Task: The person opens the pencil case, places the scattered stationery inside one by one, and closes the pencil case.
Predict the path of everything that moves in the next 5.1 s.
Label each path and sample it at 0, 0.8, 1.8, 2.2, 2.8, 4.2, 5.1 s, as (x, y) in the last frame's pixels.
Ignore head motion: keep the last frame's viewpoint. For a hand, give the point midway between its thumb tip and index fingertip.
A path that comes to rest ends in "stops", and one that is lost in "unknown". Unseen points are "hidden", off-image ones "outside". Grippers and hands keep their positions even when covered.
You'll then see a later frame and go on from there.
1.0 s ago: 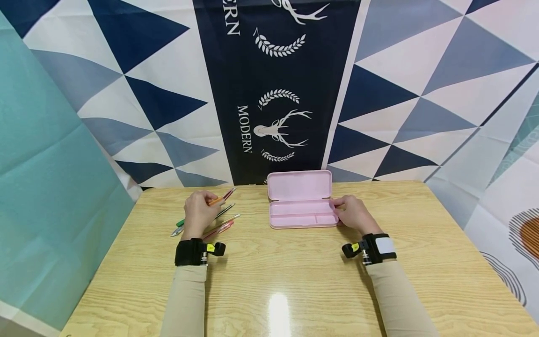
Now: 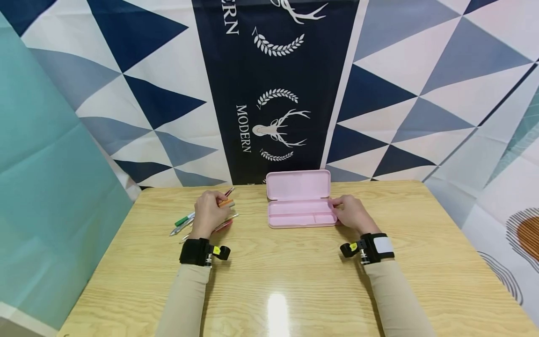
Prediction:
orange and gray eraser: (226, 204) (238, 207) (254, 207) (261, 208) (274, 207) (294, 212) (310, 214)
left hand: (236, 205) (249, 208) (266, 208) (271, 209) (284, 209) (306, 214) (319, 216)

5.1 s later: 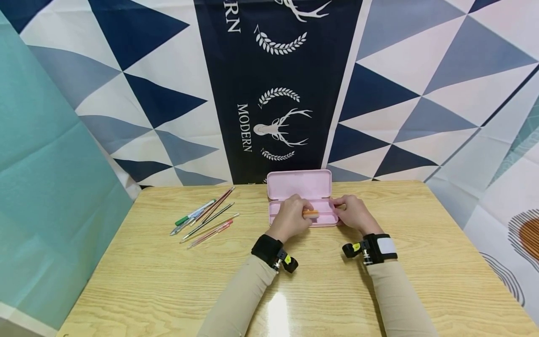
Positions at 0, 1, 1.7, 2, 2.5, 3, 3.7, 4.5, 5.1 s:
orange and gray eraser: (311, 214) (322, 214) (325, 215) stops
left hand: (320, 216) (329, 214) (332, 215) (332, 215) (332, 218) stops

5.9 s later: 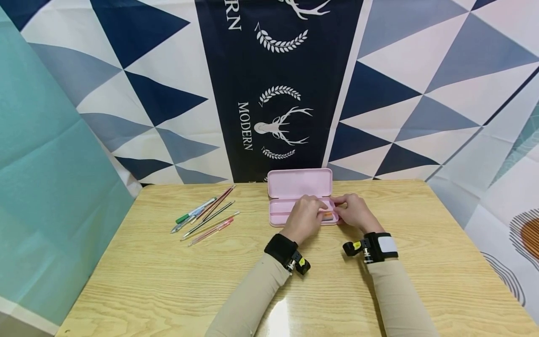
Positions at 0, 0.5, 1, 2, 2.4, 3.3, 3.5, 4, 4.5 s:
left hand: (334, 211) (332, 210) (327, 208) (316, 208) (311, 206) (294, 202) (289, 201) (283, 202) (276, 203)

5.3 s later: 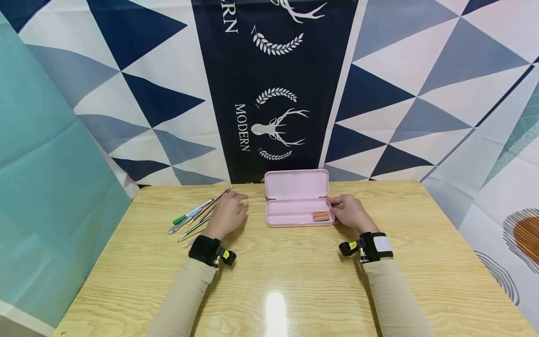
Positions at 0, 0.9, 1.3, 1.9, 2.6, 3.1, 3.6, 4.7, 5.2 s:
left hand: (256, 203) (233, 202) (223, 202) (211, 203) (195, 207) (193, 212) (193, 216) stops

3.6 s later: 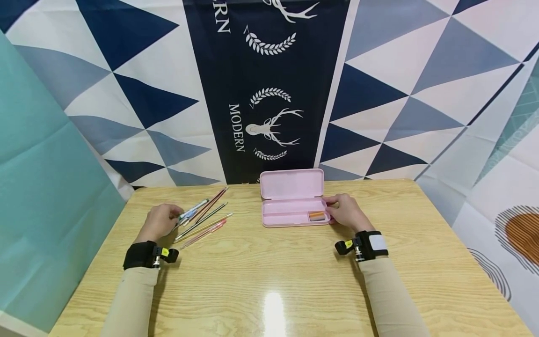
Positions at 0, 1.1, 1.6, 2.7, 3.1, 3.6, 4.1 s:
white marker with green cap: (187, 213) (189, 210) (188, 209) (186, 197) (192, 196) (199, 197) (206, 197)
left hand: (188, 217) (188, 220) (185, 218) (184, 206) (189, 205) (195, 204) (203, 203)

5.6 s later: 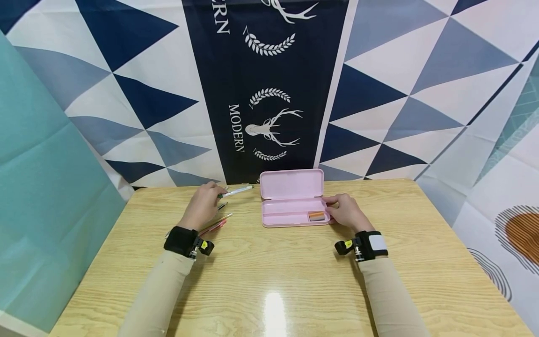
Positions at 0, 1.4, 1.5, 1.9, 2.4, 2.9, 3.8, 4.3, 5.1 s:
white marker with green cap: (234, 192) (264, 191) (266, 191) (273, 193) (281, 192) (289, 194) (294, 203) (295, 209) (295, 212)
left hand: (229, 196) (259, 194) (261, 194) (267, 196) (276, 195) (281, 198) (288, 204) (289, 209) (288, 215)

